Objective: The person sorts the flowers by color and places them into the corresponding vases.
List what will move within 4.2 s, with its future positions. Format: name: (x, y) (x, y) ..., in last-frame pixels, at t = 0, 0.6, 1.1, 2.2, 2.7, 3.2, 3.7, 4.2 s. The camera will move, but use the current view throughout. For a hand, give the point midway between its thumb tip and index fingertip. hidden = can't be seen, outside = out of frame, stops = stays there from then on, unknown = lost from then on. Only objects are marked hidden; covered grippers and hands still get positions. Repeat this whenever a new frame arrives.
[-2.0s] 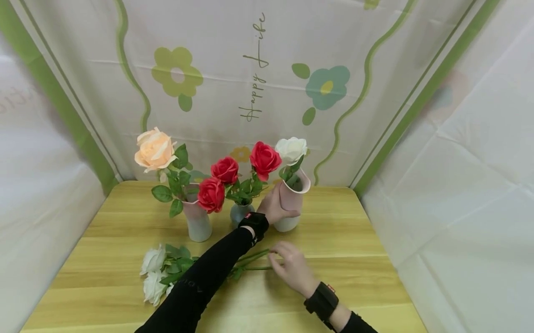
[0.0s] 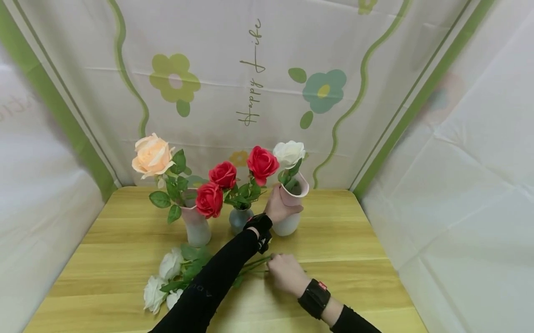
white rose: (192, 262) (199, 265) (242, 294) (305, 185) (362, 168) (389, 147) (398, 131) (429, 143)
right hand: (275, 274) (298, 271) (308, 264) (299, 246) (308, 230) (319, 212) (323, 188) (332, 175)

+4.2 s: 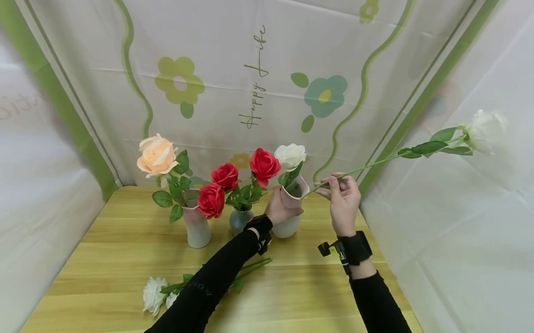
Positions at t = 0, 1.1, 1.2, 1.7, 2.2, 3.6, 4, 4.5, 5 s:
white rose: (427, 148) (342, 118) (326, 108) (314, 123) (306, 152) stops
white rose: (172, 300) (172, 300) (172, 300) (172, 300) (172, 300) (172, 300) (172, 300) (175, 298) (237, 295)
right hand: (332, 178) (306, 178) (305, 179) (302, 183) (304, 190) (252, 284) (246, 283) (243, 286) (261, 286)

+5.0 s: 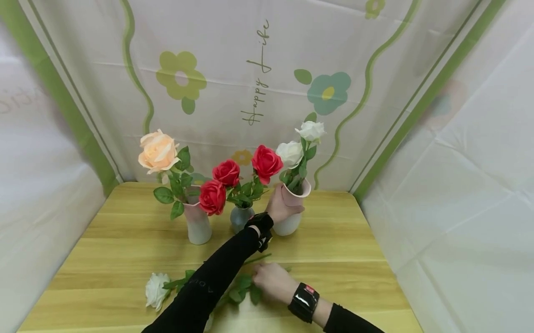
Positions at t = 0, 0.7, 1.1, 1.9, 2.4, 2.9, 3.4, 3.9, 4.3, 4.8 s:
white rose: (238, 292) (264, 280) (277, 261) (360, 192) (387, 184) (392, 182) (380, 186) (345, 159) (313, 154) (291, 166)
right hand: (262, 283) (294, 260) (301, 253) (322, 224) (336, 205) (338, 190) (333, 185) (315, 183) (305, 183) (301, 184)

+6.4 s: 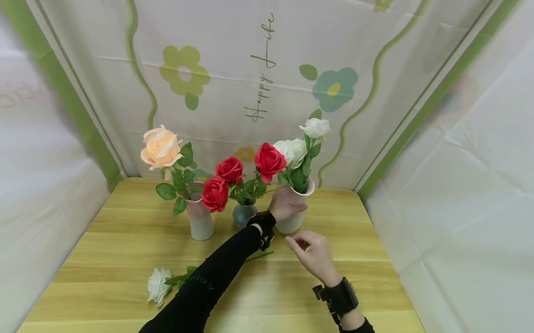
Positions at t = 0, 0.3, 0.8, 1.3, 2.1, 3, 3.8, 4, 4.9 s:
white rose: (170, 281) (170, 281) (170, 281) (170, 281) (173, 288) (234, 299) (260, 296) (266, 292) (297, 230)
right hand: (286, 247) (267, 272) (254, 268) (251, 270) (246, 275) (276, 273) (303, 269) (302, 268) (299, 241)

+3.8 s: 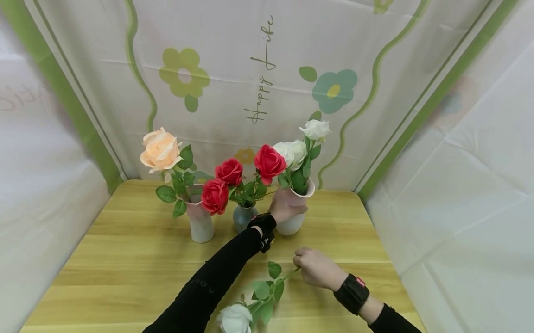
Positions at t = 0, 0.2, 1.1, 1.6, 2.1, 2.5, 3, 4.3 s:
white rose: (260, 299) (267, 295) (297, 232) (333, 207) (372, 189) (400, 174) (409, 168) (366, 154)
right hand: (304, 271) (303, 270) (299, 242) (305, 233) (318, 218) (332, 206) (336, 193) (315, 185)

